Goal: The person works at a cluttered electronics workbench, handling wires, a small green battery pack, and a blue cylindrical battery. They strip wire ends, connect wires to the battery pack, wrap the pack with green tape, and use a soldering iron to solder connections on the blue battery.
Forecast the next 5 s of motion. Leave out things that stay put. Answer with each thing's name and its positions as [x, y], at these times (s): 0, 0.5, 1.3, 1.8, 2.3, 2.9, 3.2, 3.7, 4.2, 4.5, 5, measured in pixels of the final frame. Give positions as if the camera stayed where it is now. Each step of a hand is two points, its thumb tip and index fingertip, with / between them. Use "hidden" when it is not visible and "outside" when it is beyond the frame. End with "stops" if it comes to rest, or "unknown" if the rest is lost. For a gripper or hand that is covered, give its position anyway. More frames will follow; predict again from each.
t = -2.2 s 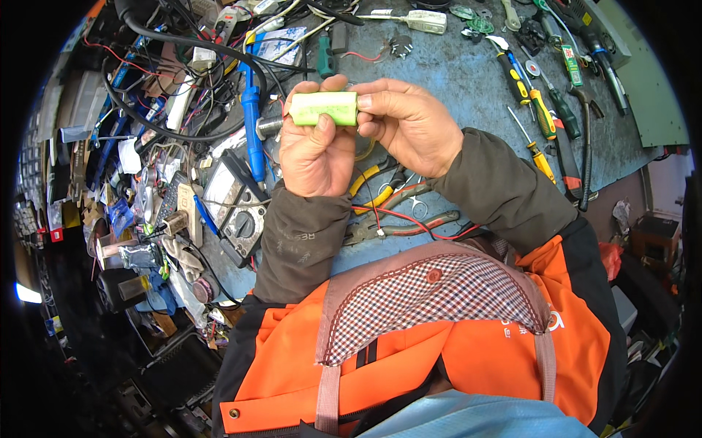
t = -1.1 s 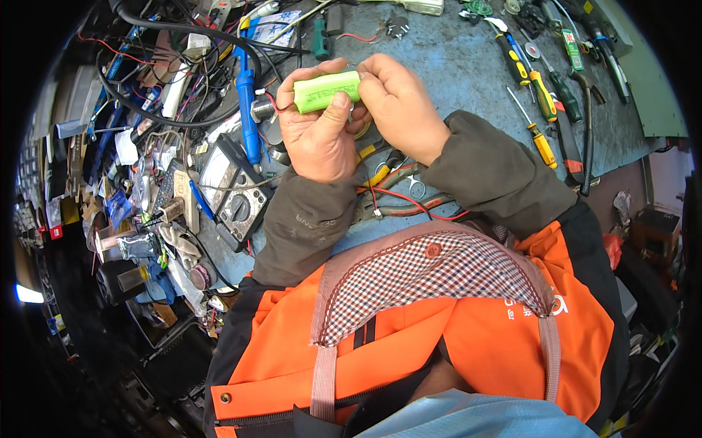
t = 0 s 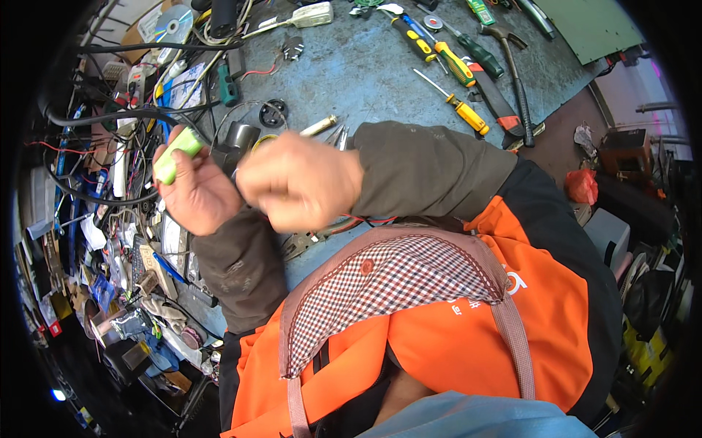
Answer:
two-cell battery pack with red lead: [178, 154] [196, 144] [347, 97] [364, 103] [371, 100] [397, 161] [347, 96] [334, 87] [347, 99] stops
red and black utility knife: [494, 101] [494, 101] [485, 81] [448, 118] [440, 121] [438, 101] [483, 90] [412, 100] [392, 104] [403, 101] [399, 107]
left hand: [179, 153]/[167, 140] [186, 143]/[186, 131] [359, 102]/[351, 88] [343, 112]/[354, 84] [360, 119]/[358, 71] [392, 177]/[401, 146] [351, 98]/[351, 74] [346, 97]/[342, 66] [345, 98]/[344, 73] [348, 106]/[355, 81] [351, 101]/[346, 78]
right hand: [261, 193]/[269, 187] [227, 157]/[237, 142] [489, 89]/[485, 68] [442, 92]/[427, 79] [411, 108]/[410, 93] [423, 68]/[418, 60] [484, 51]/[464, 33] [399, 104]/[391, 79] [390, 111]/[375, 80] [396, 108]/[382, 81] [395, 115]/[380, 87]

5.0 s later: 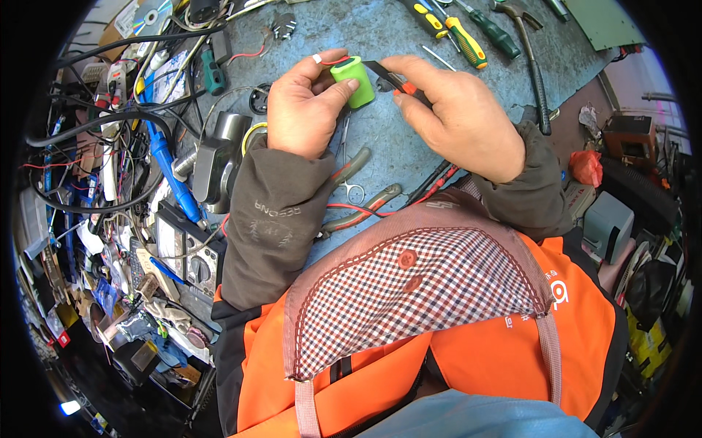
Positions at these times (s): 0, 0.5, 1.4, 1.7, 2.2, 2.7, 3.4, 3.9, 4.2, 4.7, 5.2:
two-cell battery pack with red lead: [353, 82] [356, 82] [359, 85] [360, 85] [359, 85] [353, 76] [360, 89] [364, 87] [364, 82] stops
red and black utility knife: [411, 90] [396, 92] [387, 96] [388, 100] [388, 108] [423, 90] [425, 140] stops
left hand: [353, 81]/[347, 55] [356, 83]/[348, 57] [356, 86]/[349, 64] [358, 85]/[350, 63] [358, 85]/[350, 63] [349, 76]/[339, 53] [358, 86]/[350, 64] [363, 91]/[360, 62] [366, 90]/[361, 64] [369, 91]/[361, 65] [372, 94]/[365, 67]
right hand: [405, 99]/[388, 66] [391, 100]/[379, 72] [391, 104]/[376, 71] [393, 107]/[381, 78] [408, 126]/[398, 105] [420, 99]/[409, 67] [368, 87]/[357, 65] [373, 78]/[366, 64] [371, 72]/[367, 58] [378, 66]/[370, 57] [382, 62]/[372, 55]

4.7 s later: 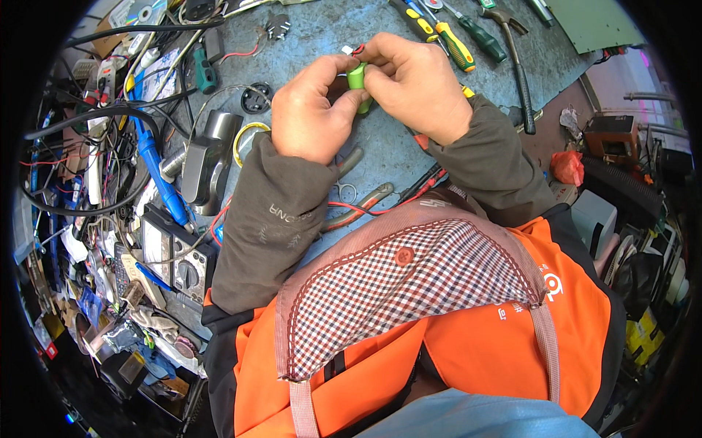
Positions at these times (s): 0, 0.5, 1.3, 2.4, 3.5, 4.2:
two-cell battery pack with red lead: [358, 83] [361, 83] [342, 75] [367, 85] [356, 95] [350, 100]
red and black utility knife: [421, 140] [421, 140] [417, 117] [433, 116] hidden hidden
left hand: [361, 92]/[355, 66] [364, 95]/[358, 68] [349, 78]/[334, 48] [365, 92]/[361, 71] [358, 93]/[355, 71] [350, 101]/[344, 81]
right hand: [371, 68]/[363, 59] [375, 64]/[365, 56] [387, 79]/[393, 57] [427, 110]/[402, 92] [368, 86]/[361, 73] [360, 87]/[348, 76]

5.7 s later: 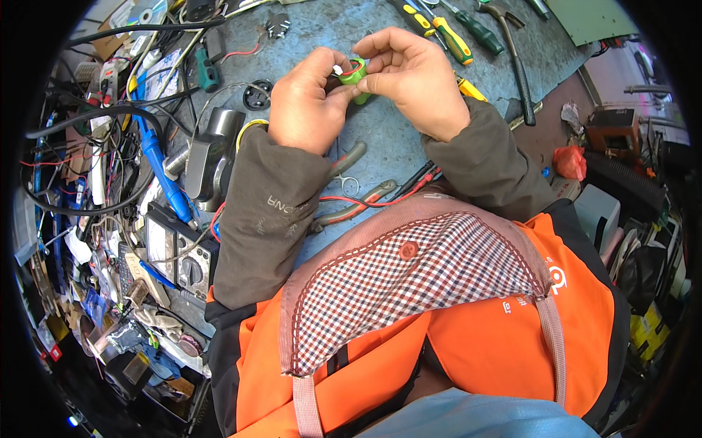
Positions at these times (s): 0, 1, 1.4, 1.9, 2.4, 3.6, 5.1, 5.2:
two-cell battery pack with red lead: [355, 78] [347, 77] [344, 79] [340, 77] [340, 78] [339, 80] [339, 87] [338, 87]
red and black utility knife: hidden [413, 89] [414, 90] [428, 78] [406, 86] [411, 61] [442, 74] [442, 74]
left hand: [354, 86]/[347, 70] [349, 81]/[344, 57] [348, 81]/[339, 51] [343, 79]/[337, 50] [341, 82]/[339, 50] [337, 84]/[339, 51] [330, 80]/[327, 62] [329, 82]/[326, 63]
right hand: [362, 80]/[351, 52] [399, 65]/[404, 48] [401, 75]/[405, 53] [412, 85]/[389, 51] [400, 91]/[377, 64] [402, 62]/[396, 40] [347, 76]/[338, 64] [348, 76]/[339, 64]

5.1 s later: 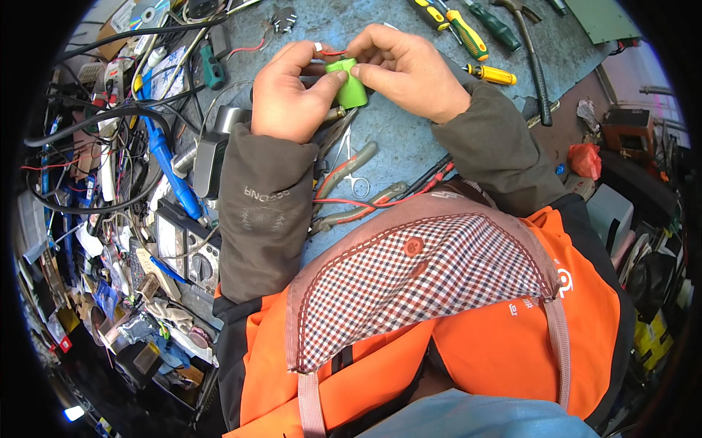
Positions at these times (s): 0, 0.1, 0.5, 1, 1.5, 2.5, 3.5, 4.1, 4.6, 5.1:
two-cell battery pack with red lead: [348, 83] [348, 83] [350, 79] [353, 71] [351, 70] [355, 71] [342, 69] [321, 52] [314, 53] [324, 57]
green plastic battery wrapper: hidden hidden hidden hidden hidden hidden [368, 63] [369, 42] [369, 65] [367, 75]
left hand: [338, 76]/[335, 57] [338, 77]/[334, 58] [351, 83]/[336, 57] [362, 83]/[346, 64] [364, 82]/[345, 57] [367, 83]/[351, 59] [343, 52]/[345, 37] [306, 43]/[300, 30] [292, 43]/[299, 35] [295, 47]/[302, 41]
right hand: [356, 72]/[347, 59] [357, 72]/[348, 59] [355, 71]/[350, 56] [359, 66]/[356, 52] [363, 62]/[351, 49] [372, 60]/[357, 48] [363, 52]/[359, 43] [384, 39]/[376, 27] [371, 60]/[339, 40] [350, 73]/[351, 74]

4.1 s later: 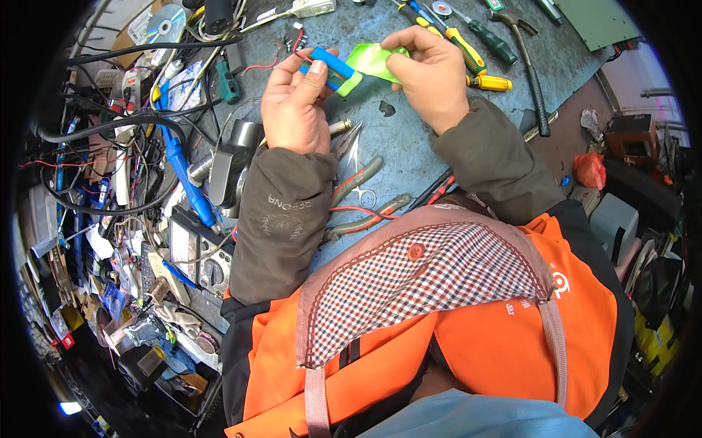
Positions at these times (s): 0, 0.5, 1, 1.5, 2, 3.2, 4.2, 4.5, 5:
two-cell battery pack with red lead: [331, 71] [324, 72] [334, 76] [304, 64] [307, 64] [298, 61] [304, 60] [313, 62] [319, 65]
green plastic battery wrapper: [375, 61] [375, 83] [373, 93] [388, 79] [455, 32] [534, 16] stops
left hand: [317, 62]/[312, 50] [305, 62]/[310, 54] [307, 66]/[313, 59] [273, 59]/[284, 58] [282, 57]/[294, 57] [303, 63]/[268, 60] [305, 63]/[273, 59] [304, 67]/[295, 56] [314, 62]/[313, 55]
right hand: [389, 59]/[382, 47] [377, 78]/[348, 60] [358, 91]/[359, 92] [392, 81]/[389, 84] [446, 31]/[451, 11] [327, 56]/[325, 62] [328, 57]/[331, 67] [328, 69]/[323, 58] [323, 65]/[320, 58]

